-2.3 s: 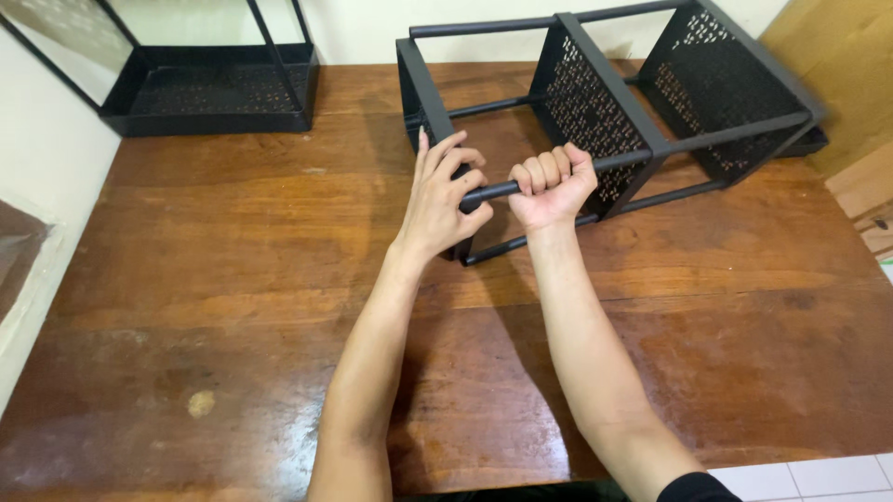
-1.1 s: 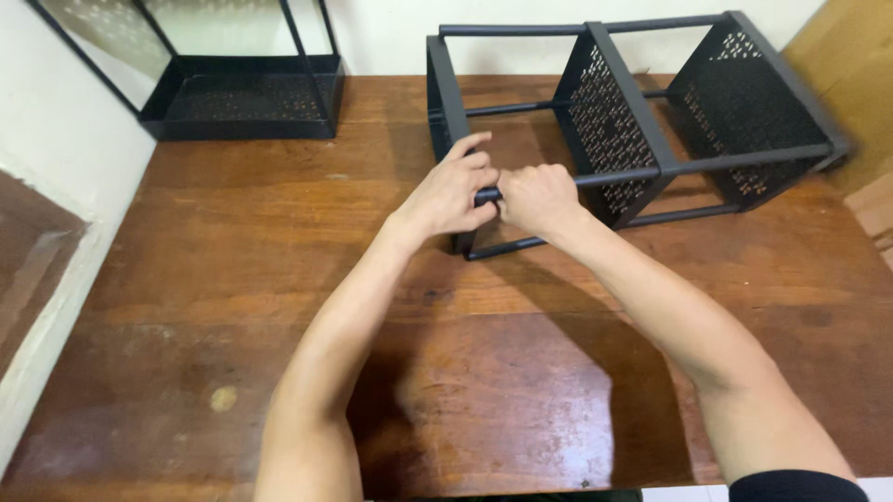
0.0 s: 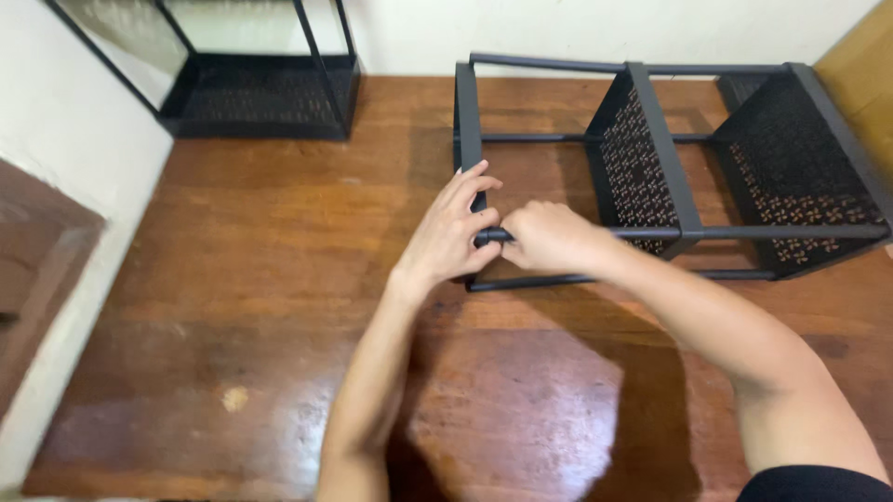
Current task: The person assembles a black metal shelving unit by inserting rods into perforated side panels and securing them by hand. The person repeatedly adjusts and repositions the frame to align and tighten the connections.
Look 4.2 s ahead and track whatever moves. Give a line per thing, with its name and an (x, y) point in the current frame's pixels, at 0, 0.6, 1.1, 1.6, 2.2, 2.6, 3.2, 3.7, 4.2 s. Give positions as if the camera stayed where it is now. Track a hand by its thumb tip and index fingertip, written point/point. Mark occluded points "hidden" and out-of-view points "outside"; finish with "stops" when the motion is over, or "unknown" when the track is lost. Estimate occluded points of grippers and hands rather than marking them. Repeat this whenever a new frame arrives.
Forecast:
black three-tier shelving unit: (642, 165) (626, 139) (627, 159) (635, 176) (635, 172) (624, 125) (650, 112) (645, 104) (649, 112)
left hand: (492, 243)/(487, 230) (486, 254)/(477, 238) (477, 252)/(473, 236) (474, 244)/(472, 232) (480, 257)/(475, 245) (539, 275)/(522, 253) (576, 250)/(563, 236) (579, 239)/(564, 228) (575, 239)/(563, 224)
right hand: (509, 247)/(522, 245) (494, 264)/(513, 263) (494, 256)/(509, 251) (488, 254)/(499, 254) (502, 267)/(515, 264) (553, 257)/(569, 249) (588, 238)/(607, 233) (649, 207)/(672, 194) (650, 170)/(643, 209)

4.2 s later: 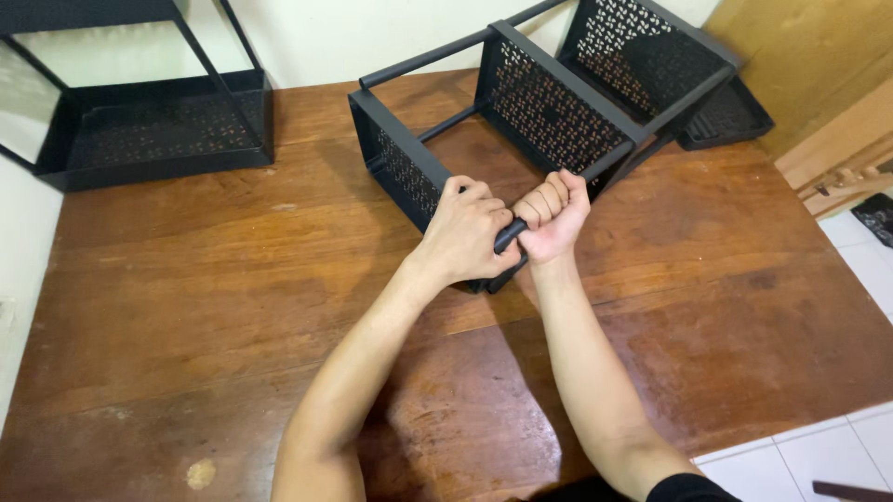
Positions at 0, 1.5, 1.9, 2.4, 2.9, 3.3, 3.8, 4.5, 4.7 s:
black three-tier shelving unit: (558, 114) (558, 105) (556, 107) (579, 123) (585, 109) (573, 118) (597, 162) (605, 180) (604, 189)
left hand: (513, 246)/(499, 233) (504, 239)/(493, 227) (499, 235)/(491, 223) (475, 254)/(469, 241) (460, 197)/(453, 185) (458, 227)/(450, 217) (470, 289)/(462, 278) (470, 305)/(464, 293) (459, 304)/(454, 292)
right hand: (569, 167)/(569, 205) (565, 168)/(562, 203) (533, 203)/(527, 230) (499, 244)/(516, 240) (483, 192)/(498, 194) (492, 225)/(510, 229) (508, 284)/(525, 282) (507, 307)/(526, 307) (497, 295)/(508, 289)

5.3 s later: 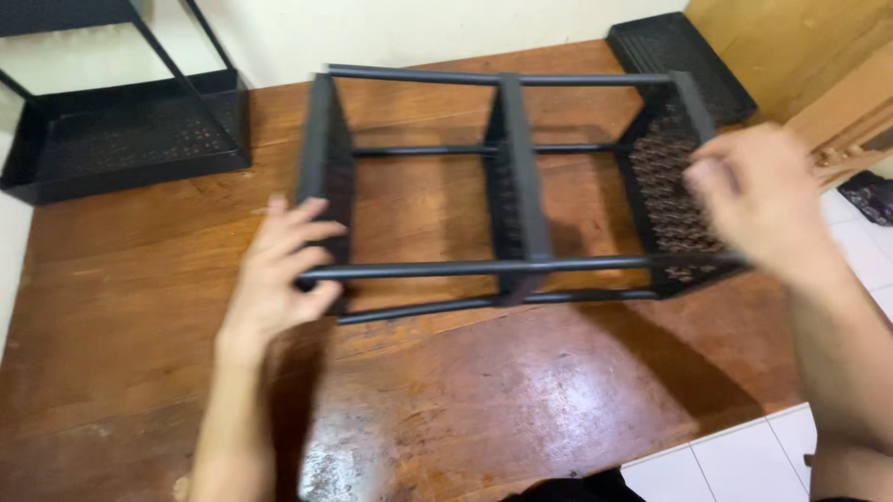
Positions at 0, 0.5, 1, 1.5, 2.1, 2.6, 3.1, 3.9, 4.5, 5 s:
black three-tier shelving unit: (513, 188) (428, 182) (441, 165) (457, 145) (455, 133) (459, 132) (464, 133) (555, 135) (621, 120) (638, 133)
black perforated tray with spare rods: (681, 67) (693, 67) (694, 60) (623, 79) (639, 32) (663, 33) (657, 38) stops
left hand: (330, 274)/(323, 267) (217, 260)/(208, 249) unknown
right hand: (691, 180)/(704, 171) (675, 145)/(688, 120) (678, 128)/(678, 119) (669, 125)/(672, 113) (619, 93)/(609, 86) (639, 99)/(639, 74) (642, 99)/(652, 78) (615, 234)/(616, 175) (563, 259)/(561, 217) (559, 261)/(582, 258)

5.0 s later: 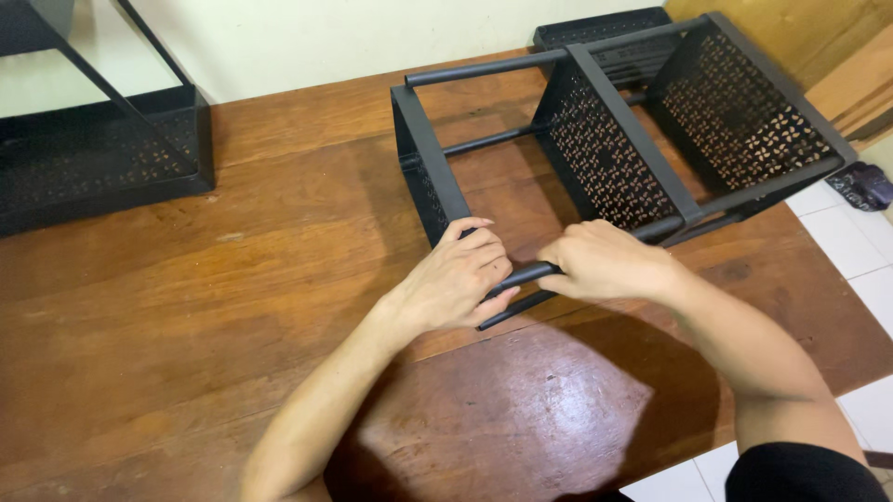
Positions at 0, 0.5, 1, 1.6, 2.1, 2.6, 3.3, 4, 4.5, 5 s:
black three-tier shelving unit: (614, 146) (616, 134) (618, 139) (616, 137) (619, 119) (598, 87) (603, 118) (587, 158) (604, 183) (589, 159)
left hand: (512, 294)/(500, 276) (511, 291)/(499, 273) (479, 291)/(462, 286) (473, 248)/(435, 188) (441, 169)/(431, 132) (389, 205)/(377, 189) (384, 91)/(369, 95) (431, 300)/(415, 294) (469, 343)/(437, 303) (486, 310)/(468, 288)
right hand: (542, 280)/(565, 275) (541, 280)/(559, 271) (544, 277)/(572, 268) (597, 214)/(605, 190) (636, 130)/(651, 117) (561, 183)/(600, 148) (683, 73)/(685, 55) (604, 266)/(619, 247) (595, 296)/(617, 288) (510, 292)/(526, 281)

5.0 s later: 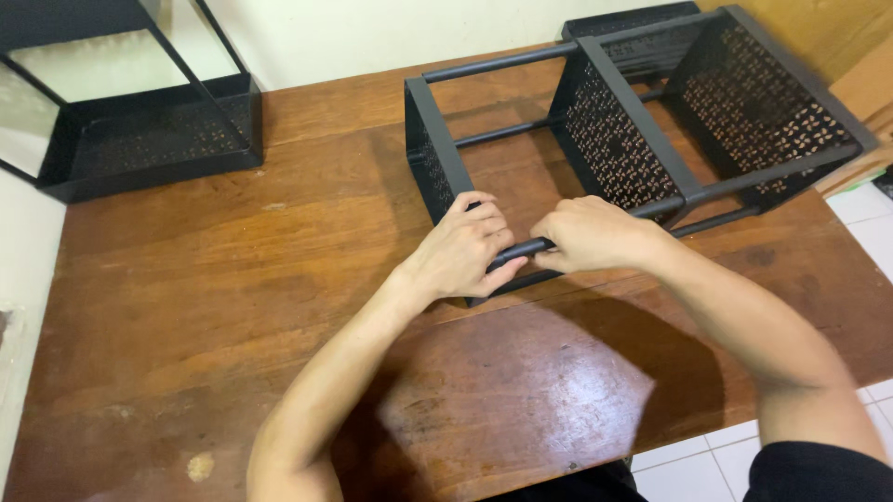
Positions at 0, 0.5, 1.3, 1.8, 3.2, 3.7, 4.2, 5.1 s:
black three-tier shelving unit: (622, 132) (630, 132) (671, 110) (678, 107) (604, 103) (589, 93) (585, 93) (569, 131)
left hand: (520, 268)/(503, 249) (521, 285)/(508, 262) (597, 244)/(583, 232) (594, 245)/(584, 232) (478, 211)/(471, 194) (469, 199)/(459, 185) (465, 196)/(456, 181) (413, 195)/(403, 167)
right hand: (540, 260)/(555, 250) (554, 262)/(569, 249) (666, 185)/(661, 223) (663, 187)/(660, 225) (504, 219)/(520, 212) (495, 201)/(511, 192) (495, 197)/(509, 188) (443, 208)/(459, 209)

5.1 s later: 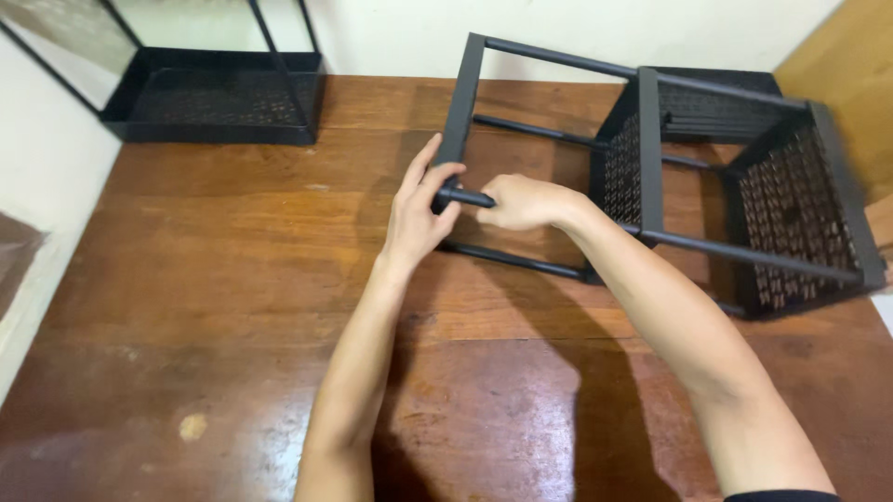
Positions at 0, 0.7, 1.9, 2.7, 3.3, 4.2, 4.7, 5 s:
black three-tier shelving unit: (631, 167) (604, 191) (623, 177) (642, 165) (651, 166) (794, 180) (804, 173) (810, 164)
left hand: (457, 197)/(455, 168) (413, 174)/(399, 156) (483, 300)/(479, 265) (495, 293)/(490, 266) (498, 290)/(491, 264) (675, 303)/(675, 278) (665, 273)/(666, 254) (664, 260)/(664, 241)
right hand: (483, 216)/(499, 220) (436, 210)/(449, 205) (520, 290)/(532, 276) (534, 293)/(544, 281) (537, 283)/(556, 269) (783, 244)/(761, 277) (786, 229)/(759, 266) (775, 219)/(752, 256)

